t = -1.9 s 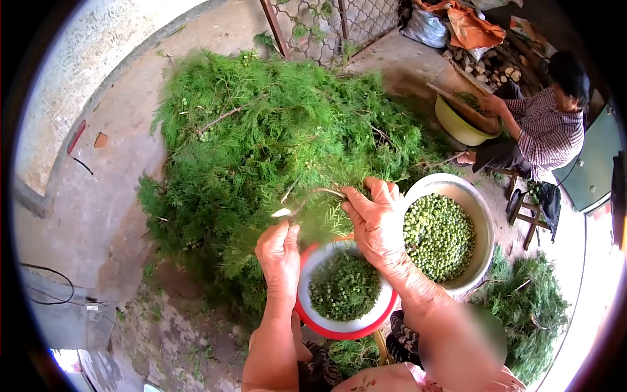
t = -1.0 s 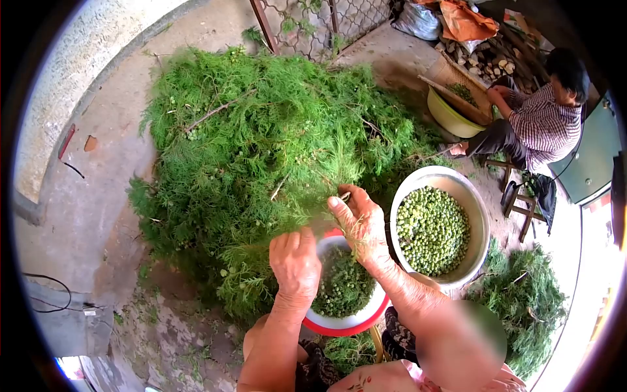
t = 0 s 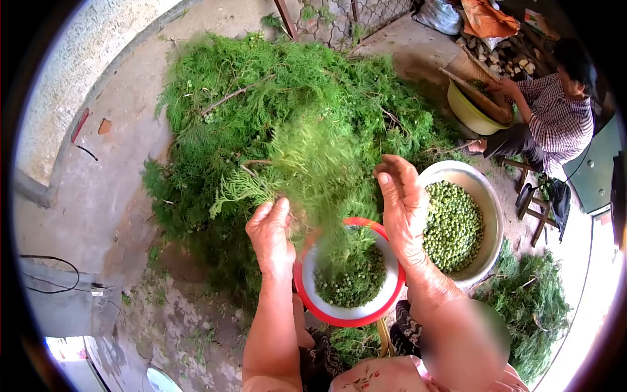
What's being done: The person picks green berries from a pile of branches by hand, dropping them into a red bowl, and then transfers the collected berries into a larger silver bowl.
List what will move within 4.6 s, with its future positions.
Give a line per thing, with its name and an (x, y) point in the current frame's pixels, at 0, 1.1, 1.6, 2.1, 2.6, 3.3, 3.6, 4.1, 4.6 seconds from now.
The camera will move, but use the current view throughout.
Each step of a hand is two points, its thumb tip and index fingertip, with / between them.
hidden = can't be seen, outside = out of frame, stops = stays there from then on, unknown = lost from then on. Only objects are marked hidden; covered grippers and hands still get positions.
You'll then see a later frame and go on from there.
large forked cypress branch: (309, 181) (322, 216) (301, 211) (298, 207) (282, 210) (294, 223) (296, 227) (309, 254) (294, 278)
left hand: (284, 198)/(283, 201) (312, 202)/(310, 188) (284, 199)/(280, 197) (301, 206)/(295, 192) (286, 202)/(280, 198) (271, 213)/(269, 214) (252, 221)/(253, 221) (271, 259)/(275, 249) (259, 302)/(268, 292)
right hand: (382, 176)/(386, 159) (333, 214)/(333, 209) (346, 206)/(339, 202) (319, 222)/(318, 220) (323, 239)/(326, 256) (323, 257)/(327, 258) (326, 283)/(328, 287) (327, 306)/(324, 299) (365, 321)/(368, 307)

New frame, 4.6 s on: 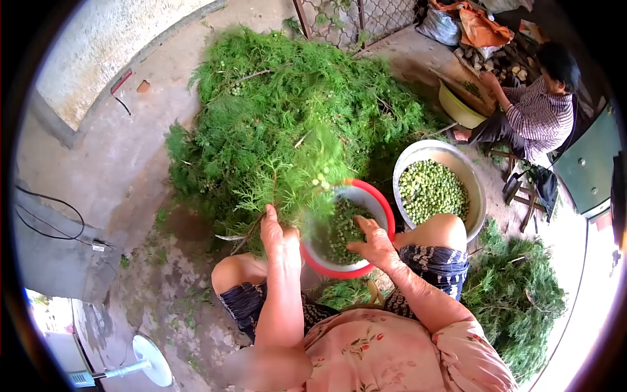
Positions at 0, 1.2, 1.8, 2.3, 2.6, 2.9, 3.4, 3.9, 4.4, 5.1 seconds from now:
large forked cypress branch: (297, 186) (336, 231) (327, 241) (325, 241) (317, 235) (299, 243) (312, 235) (322, 234) stops
left hand: (266, 204)/(274, 200) (287, 243)/(286, 239) (325, 229)/(327, 230) (317, 238)/(320, 232) (312, 230)/(311, 231) (290, 228)/(297, 228) (294, 222)/(310, 220) (311, 232)/(324, 230) (312, 233)/(317, 229) (314, 239)/(322, 233)
right hand: (353, 233)/(356, 219) (362, 250)/(358, 243) (345, 268)/(351, 246) (340, 261)/(348, 250) (352, 265)/(356, 277) (371, 237)/(372, 222) (351, 253)/(351, 257) (343, 255)/(348, 246) (341, 261)/(345, 252) (348, 268)/(350, 274)

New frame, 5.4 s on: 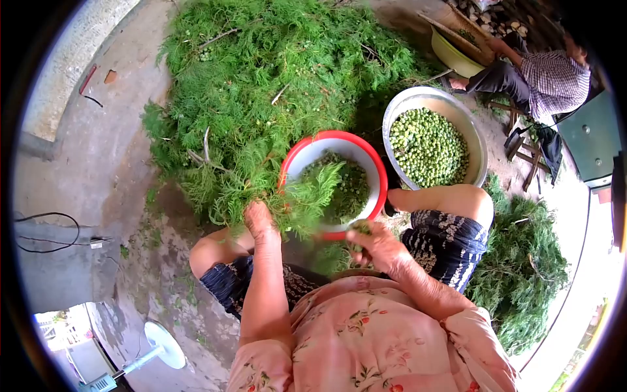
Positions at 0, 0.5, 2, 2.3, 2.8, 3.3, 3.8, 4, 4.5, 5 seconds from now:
large forked cypress branch: (265, 191) (277, 197) (273, 191) (257, 198) (284, 187) (275, 177) (329, 191) (330, 194) (356, 142) (487, 112)
left hand: (252, 190)/(262, 187) (245, 181)/(268, 180) (246, 173)/(262, 175) (225, 175)/(243, 176) (283, 200)/(291, 198) (282, 196)/(289, 189) (320, 220)/(320, 220) (309, 206)/(304, 203) (239, 188)/(237, 186) (235, 204)/(231, 196)
right hand: (349, 234)/(348, 232) (362, 182)/(362, 176) (331, 252)/(339, 262) (352, 205)/(354, 185) (316, 232)/(314, 217) (370, 209)/(370, 203) (366, 188)/(360, 163) (367, 202)/(370, 186) (390, 188)/(392, 186) (478, 148)/(473, 152)

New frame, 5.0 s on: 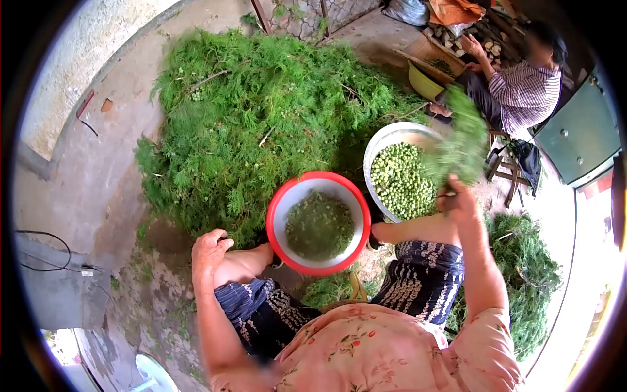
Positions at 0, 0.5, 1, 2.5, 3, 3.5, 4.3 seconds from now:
cypress sprig with thin curved stem: hidden hidden hidden (250, 105) (274, 138) (276, 149) (270, 139)
left hand: (229, 242)/(224, 234) (243, 232)/(238, 222) (275, 226)/(271, 215) (231, 129)/(228, 127) (275, 132)/(278, 131) (271, 123)/(271, 130) (245, 119)/(250, 125)
right hand: (452, 176)/(448, 181) (496, 205)/(492, 207) (381, 199)/(381, 184) (275, 90)/(271, 86) (284, 123)/(280, 108) (276, 137)/(281, 127) (298, 141)/(294, 141)

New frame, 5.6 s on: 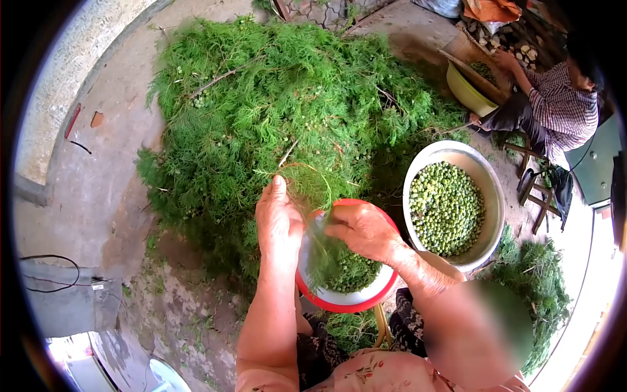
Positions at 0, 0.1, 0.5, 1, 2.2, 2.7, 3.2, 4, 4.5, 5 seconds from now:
cypress sprig with thin curved stem: (312, 206) (313, 203) (324, 202) (300, 204) (282, 202) (293, 200) (260, 201) (350, 230) (402, 191) hidden
left hand: (277, 172)/(290, 170) (278, 170)/(292, 172) (306, 180)/(307, 178) (263, 175)/(273, 180) (234, 176)/(253, 178) (266, 174)/(279, 176) (217, 187)/(226, 183) (349, 228)/(348, 218) (293, 238)/(288, 239) (341, 259)/(341, 263)
right hand: (330, 227)/(336, 220) (329, 220)/(334, 217) (334, 197)/(324, 206) (315, 226)/(306, 229) (324, 235)/(313, 225) (315, 223)/(314, 229) (323, 265)/(325, 262) (360, 206)/(355, 195) (444, 163)/(440, 162) (513, 295)/(515, 298)

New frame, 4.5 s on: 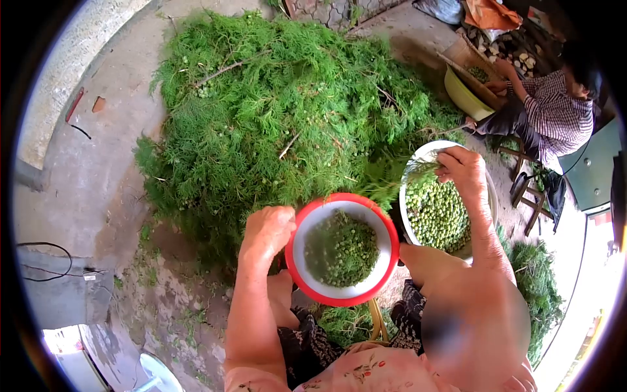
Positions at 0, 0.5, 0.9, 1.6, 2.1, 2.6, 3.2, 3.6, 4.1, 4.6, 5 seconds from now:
small cypress sprig: hidden hidden hidden (266, 175) (274, 210) (323, 214) (337, 210) (339, 212) (340, 210) (339, 207) (334, 207)
left hand: (295, 224)/(291, 224) (343, 245)/(342, 249) (341, 241)/(338, 245) (281, 219)/(283, 212) (266, 199)/(265, 175) (309, 195)/(309, 181) (324, 193)/(322, 189) (330, 192)/(327, 191) (315, 178)/(317, 179) (319, 177)/(319, 173) (320, 177)/(322, 179)
right hand: (442, 156)/(438, 155) (507, 290)/(509, 293) (359, 189)/(363, 185) (270, 188)/(269, 175) (290, 198)/(281, 189) (338, 185)/(328, 169) (348, 175)/(345, 171) (358, 162)/(350, 156) (364, 159)/(360, 155) (342, 175)/(328, 188) (335, 194)/(330, 193)

